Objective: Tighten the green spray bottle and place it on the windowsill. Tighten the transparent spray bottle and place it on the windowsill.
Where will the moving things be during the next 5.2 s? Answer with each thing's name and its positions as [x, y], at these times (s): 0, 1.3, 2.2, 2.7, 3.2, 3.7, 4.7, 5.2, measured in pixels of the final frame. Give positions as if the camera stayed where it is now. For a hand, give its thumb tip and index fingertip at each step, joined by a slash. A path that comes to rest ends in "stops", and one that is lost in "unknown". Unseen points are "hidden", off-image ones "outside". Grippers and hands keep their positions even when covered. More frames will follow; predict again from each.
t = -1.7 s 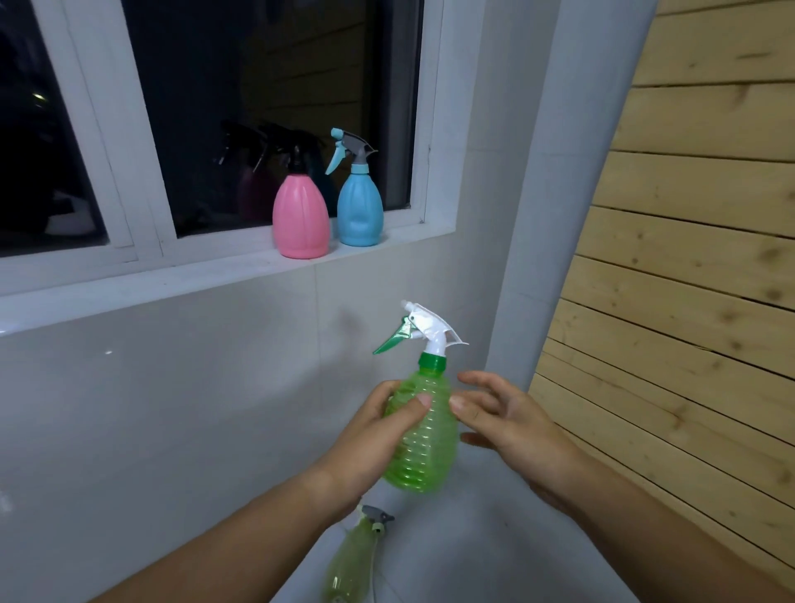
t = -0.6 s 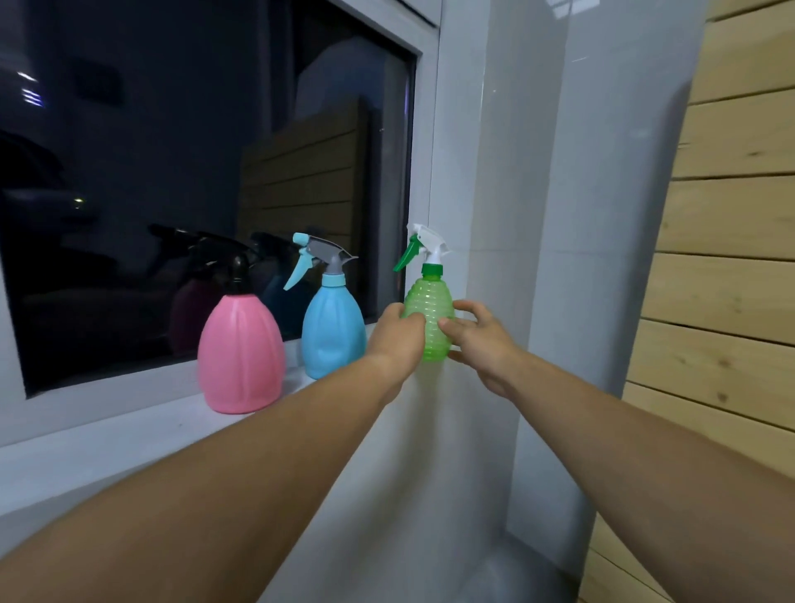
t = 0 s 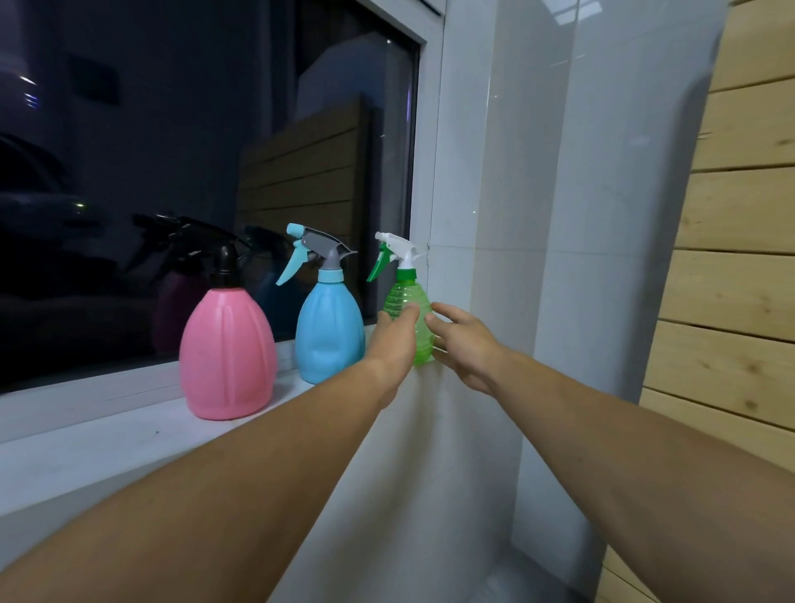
left hand: [414, 304]/[407, 311] [432, 519]/[426, 512] outside outside outside outside unknown
right hand: [424, 318]/[428, 307] [496, 531]/[493, 525] outside outside outside outside outside outside

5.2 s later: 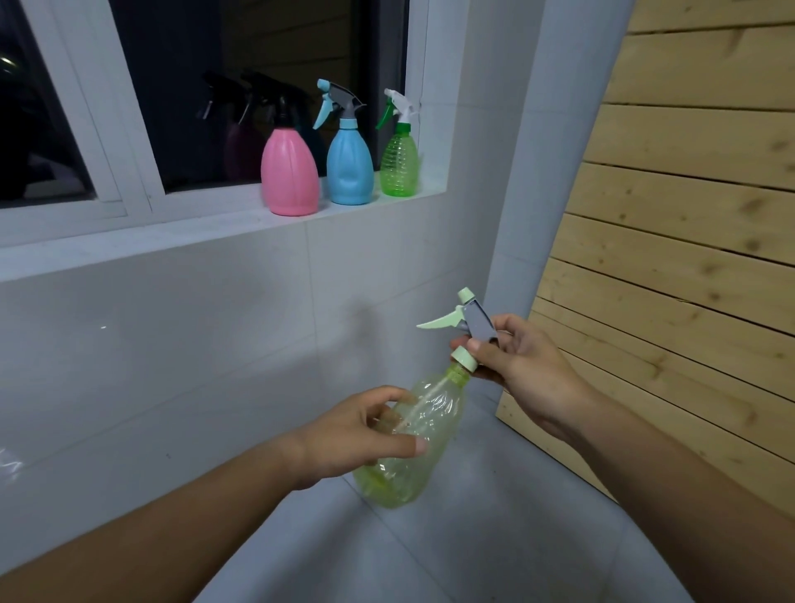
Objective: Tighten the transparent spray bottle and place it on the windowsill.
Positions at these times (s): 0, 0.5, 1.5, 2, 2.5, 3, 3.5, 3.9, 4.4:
transparent yellowish bottle: [412, 439] [405, 445] [400, 437] [401, 434] [402, 424] [400, 414] [401, 407] [397, 398] [254, 212]
gray and pale green spray head with tube: [473, 322] [471, 325] [470, 322] [469, 322] [472, 319] [472, 313] [459, 302] [451, 292] [267, 112]
left hand: [430, 447]/[426, 408] [414, 443]/[429, 416] [406, 423]/[426, 421] [408, 415]/[425, 418] [417, 414]/[429, 396] [419, 409]/[424, 380] [426, 407]/[421, 371] [426, 400]/[416, 373] [295, 242]/[292, 217]
right hand: [468, 343]/[469, 332] [468, 345]/[466, 334] [456, 359]/[449, 329] [455, 358]/[446, 332] [446, 338]/[446, 328] [451, 347]/[447, 322] [452, 326]/[442, 328] [445, 321]/[437, 320] [330, 270]/[322, 242]

